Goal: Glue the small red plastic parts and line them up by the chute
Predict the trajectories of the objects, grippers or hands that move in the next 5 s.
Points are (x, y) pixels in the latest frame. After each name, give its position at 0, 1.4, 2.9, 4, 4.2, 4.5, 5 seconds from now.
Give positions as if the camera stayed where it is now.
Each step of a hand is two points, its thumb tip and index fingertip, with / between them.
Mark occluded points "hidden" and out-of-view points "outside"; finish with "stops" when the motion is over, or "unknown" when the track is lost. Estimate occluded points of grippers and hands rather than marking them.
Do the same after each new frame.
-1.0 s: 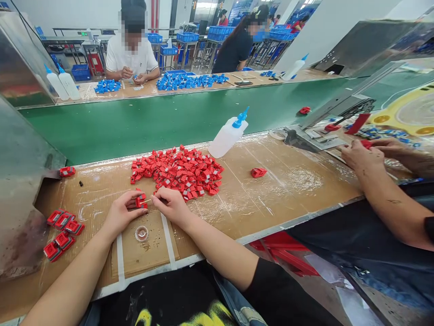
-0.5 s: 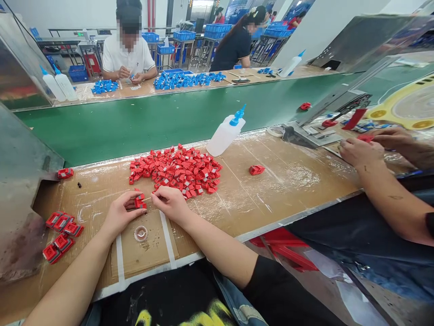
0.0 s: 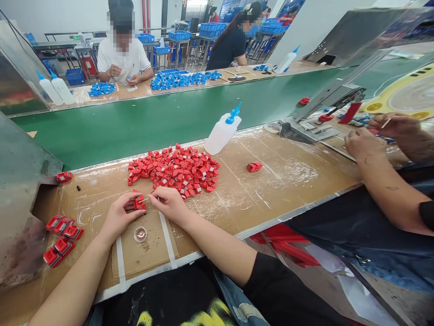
red plastic toy car body: (138, 204) (111, 190) (128, 199) (138, 204) (137, 206) (138, 205) (140, 209)
thin wooden glue stick: (146, 199) (143, 233) stops
left hand: (145, 212)/(141, 196) (118, 194)/(109, 182) (135, 207)/(133, 190) (140, 209)/(137, 194) (140, 208)/(139, 194) (140, 210)/(141, 195) (146, 213)/(144, 202)
right hand: (149, 197)/(153, 204) (135, 202)/(132, 201) (133, 207)/(128, 207) (136, 220)/(123, 197) (135, 217)/(123, 202) (134, 221)/(123, 199) (132, 224)/(123, 207)

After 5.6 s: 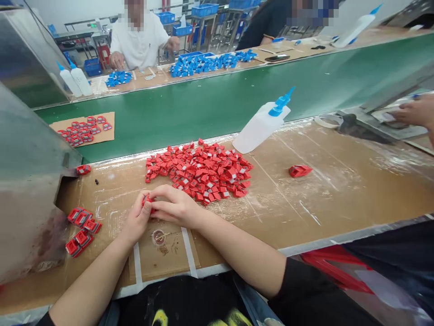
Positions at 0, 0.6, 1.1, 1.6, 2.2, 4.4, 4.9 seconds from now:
red plastic toy car body: (147, 201) (147, 199) (152, 208) (149, 205) (178, 228) hidden hidden
brown cardboard sheet: (84, 130) (84, 130) (84, 130) (84, 130) (84, 130) (128, 123) (135, 136)
batch of red toy car bodies: (84, 131) (84, 131) (84, 131) (84, 131) (84, 131) (129, 123) (140, 132)
left hand: (149, 200)/(156, 198) (150, 200)/(157, 196) (162, 216)/(158, 206) (159, 211)/(159, 199) (185, 240)/(187, 209) (95, 134)/(93, 137) (114, 153)/(115, 159)
right hand: (154, 214)/(148, 207) (153, 210)/(147, 205) (153, 231)/(142, 196) (152, 228)/(143, 197) (172, 241)/(168, 217) (158, 116)/(160, 118) (170, 113)/(172, 116)

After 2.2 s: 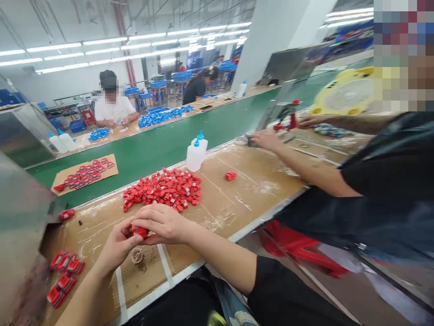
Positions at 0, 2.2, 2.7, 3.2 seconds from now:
brown cardboard sheet: (85, 175) (107, 165) (111, 174) (106, 188)
batch of red toy car bodies: (85, 175) (108, 165) (115, 171) (113, 177)
left hand: (142, 236)/(147, 219) (81, 182)/(78, 185) (97, 194)/(98, 199) (132, 208)/(129, 213)
right hand: (138, 243)/(132, 225) (132, 160)/(134, 161) (140, 156)/(143, 158) unknown

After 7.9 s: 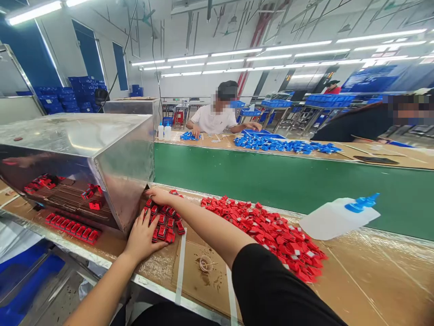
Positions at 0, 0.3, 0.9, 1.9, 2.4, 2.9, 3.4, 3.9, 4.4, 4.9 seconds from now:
batch of red toy car bodies: (163, 217) (170, 211) (166, 207) (166, 207) (166, 207) (166, 207) (162, 206) (165, 206) (161, 206) (161, 206)
row of red toy car bodies: (73, 228) (73, 228) (73, 230) (137, 245) (156, 246) (150, 230) (143, 227) stops
left hand: (165, 241)/(159, 215) (168, 233)/(163, 209) (65, 226)/(65, 224) (136, 258)/(129, 243) (155, 270)/(158, 252) (149, 247)/(153, 235) (175, 255)/(176, 228) (185, 239)/(187, 225) (216, 221)/(212, 211) (220, 228)/(216, 211)
right hand: (152, 197)/(143, 197) (167, 194)/(166, 190) (149, 246)/(146, 242) (156, 243)/(150, 239) (180, 251)/(172, 232) (170, 261)/(169, 254) (170, 201)/(171, 192) (206, 214)/(210, 223) (217, 261)/(232, 266) (217, 259)/(231, 266)

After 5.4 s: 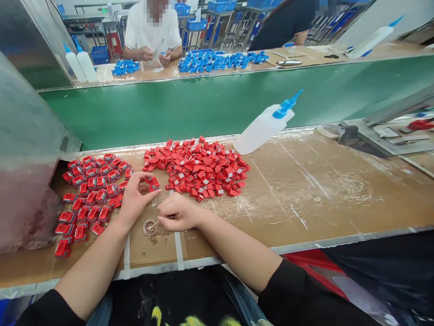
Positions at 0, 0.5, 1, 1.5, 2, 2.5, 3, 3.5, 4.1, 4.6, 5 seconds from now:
red plastic toy car body: (153, 183) (157, 185) (154, 184) (153, 183) (146, 179) (143, 179) (151, 182) (154, 188) (154, 192) (153, 189) (155, 188)
thin wooden glue stick: (155, 224) (164, 184) (163, 184) (163, 182) (150, 226) stops
small red plastic part: hidden (168, 187) (168, 187) (169, 186) (167, 185) (166, 183) (165, 182) (160, 185) (157, 189) stops
left hand: (160, 189)/(153, 175) (160, 193)/(155, 174) (155, 191)/(154, 174) (154, 191)/(152, 174) (153, 185)/(147, 169) (151, 185)/(144, 169) (156, 190)/(151, 174) (161, 196)/(156, 180) (163, 199)/(159, 185) (159, 197)/(156, 179) (158, 194)/(158, 180)
right hand: (159, 217)/(176, 216) (168, 181)/(178, 191) (169, 180)/(181, 189) (171, 177)/(182, 187) (155, 222)/(171, 222) (160, 206)/(169, 203) (165, 182)/(159, 177) (165, 189)/(157, 178) (161, 193)/(157, 186) (157, 192)/(156, 177) (154, 197)/(148, 172)

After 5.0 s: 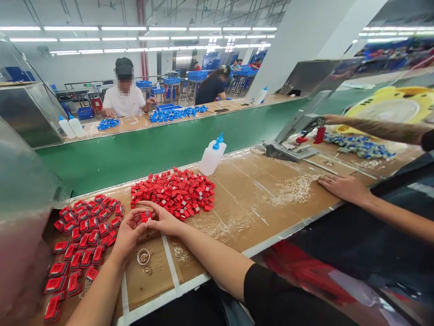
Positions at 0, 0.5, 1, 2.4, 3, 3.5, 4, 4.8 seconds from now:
red plastic toy car body: (145, 217) (152, 217) (216, 220) hidden hidden hidden hidden hidden
red plastic toy car body: hidden hidden hidden (141, 224) (142, 225) (141, 224) (129, 216) (137, 218)
thin wooden glue stick: (144, 255) (144, 255) (144, 255) (150, 221) (150, 222) (151, 218) (145, 258) (145, 258)
small red plastic part: (146, 216) (153, 216) (217, 219) hidden hidden hidden hidden hidden
left hand: (147, 221)/(146, 210) (151, 220)/(139, 213) (134, 217)/(126, 206) (149, 232)/(141, 215) (149, 232)/(141, 217) (148, 230)/(139, 215) (137, 221)/(126, 210) (143, 226)/(137, 210)
right hand: (145, 225)/(138, 205) (151, 234)/(141, 213) (210, 224)/(214, 213) (155, 217)/(164, 227) (153, 218)/(162, 226) (156, 218)/(166, 228) (144, 224)/(152, 221) (150, 206)/(145, 205)

